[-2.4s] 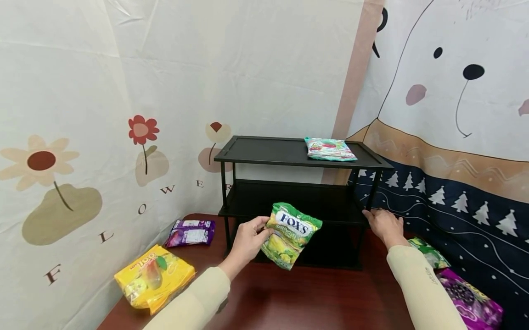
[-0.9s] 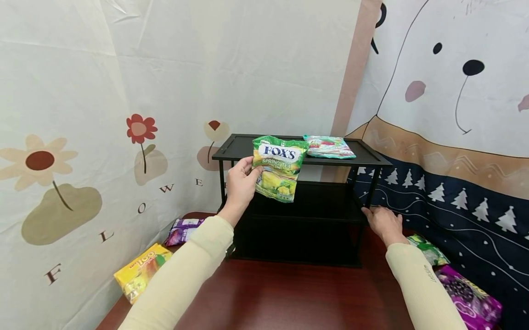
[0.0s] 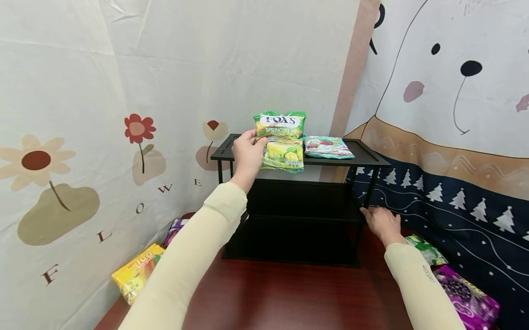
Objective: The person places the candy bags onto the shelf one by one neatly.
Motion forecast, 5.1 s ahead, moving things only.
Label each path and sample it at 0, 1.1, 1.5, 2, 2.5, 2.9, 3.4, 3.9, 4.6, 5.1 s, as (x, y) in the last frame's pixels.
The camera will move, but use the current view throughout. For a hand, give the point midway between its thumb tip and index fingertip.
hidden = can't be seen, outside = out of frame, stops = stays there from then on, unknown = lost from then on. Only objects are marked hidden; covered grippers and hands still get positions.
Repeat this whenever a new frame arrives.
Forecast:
left hand: (257, 132) (276, 160) (272, 159) (276, 156) (281, 170) (283, 170) (286, 169) (287, 166) (278, 161) (261, 153)

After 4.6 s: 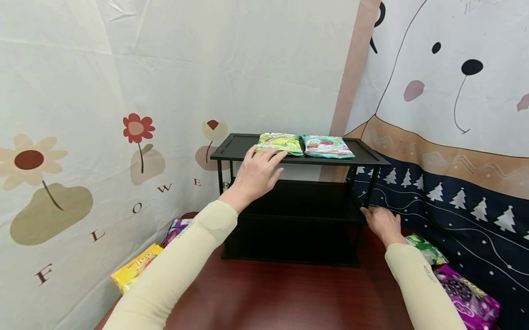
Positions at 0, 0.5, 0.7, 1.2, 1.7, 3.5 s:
yellow mango gummy bag: (139, 267) (139, 267) (139, 267) (139, 267) (139, 267) (163, 275)
left hand: (277, 160) (260, 153) (255, 150) (220, 138) (187, 148) (154, 258)

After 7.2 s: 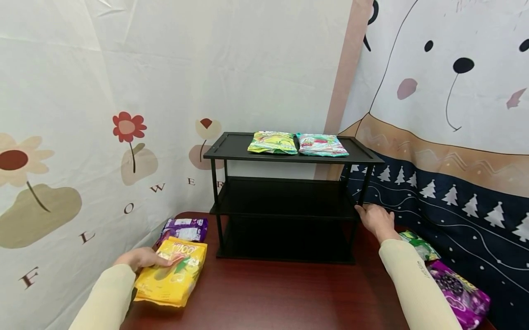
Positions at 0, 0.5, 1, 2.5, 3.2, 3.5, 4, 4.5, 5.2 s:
yellow mango gummy bag: hidden hidden (186, 259) (235, 227) (255, 208) (261, 203) (266, 193) stops

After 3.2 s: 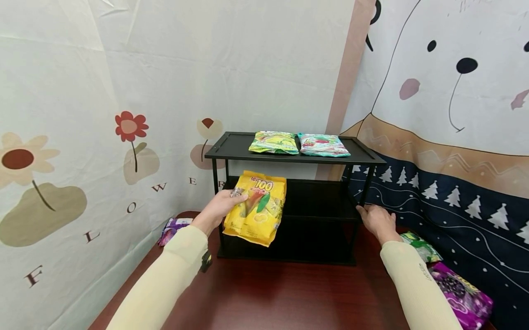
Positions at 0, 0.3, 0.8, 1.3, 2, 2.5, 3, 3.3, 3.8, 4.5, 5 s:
yellow mango gummy bag: (256, 208) (262, 203) (267, 193) (268, 195) (267, 196) (267, 195) (268, 192) (268, 191) (269, 188) stops
left hand: (240, 197) (246, 192) (247, 186) (244, 182) (265, 218) (266, 228) (267, 225) (268, 223) (270, 221) (272, 219) (267, 215)

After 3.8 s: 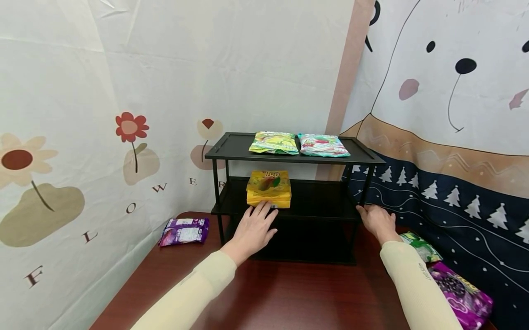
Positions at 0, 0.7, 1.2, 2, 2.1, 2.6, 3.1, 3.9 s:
left hand: (270, 221) (272, 219) (268, 215) (250, 205) (246, 202) (225, 187) (211, 182) (212, 198)

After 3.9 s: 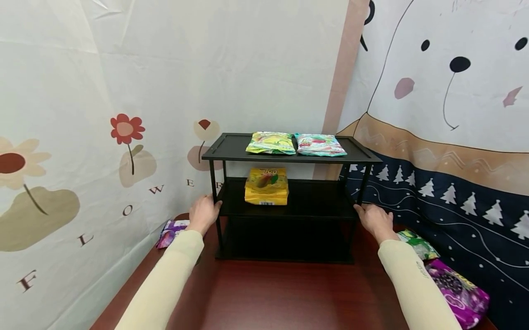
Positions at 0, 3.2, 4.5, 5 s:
purple Lot 100 blackcurrant gummy bag: (457, 291) (394, 283) hidden hidden
right hand: (352, 207) (410, 279) unknown

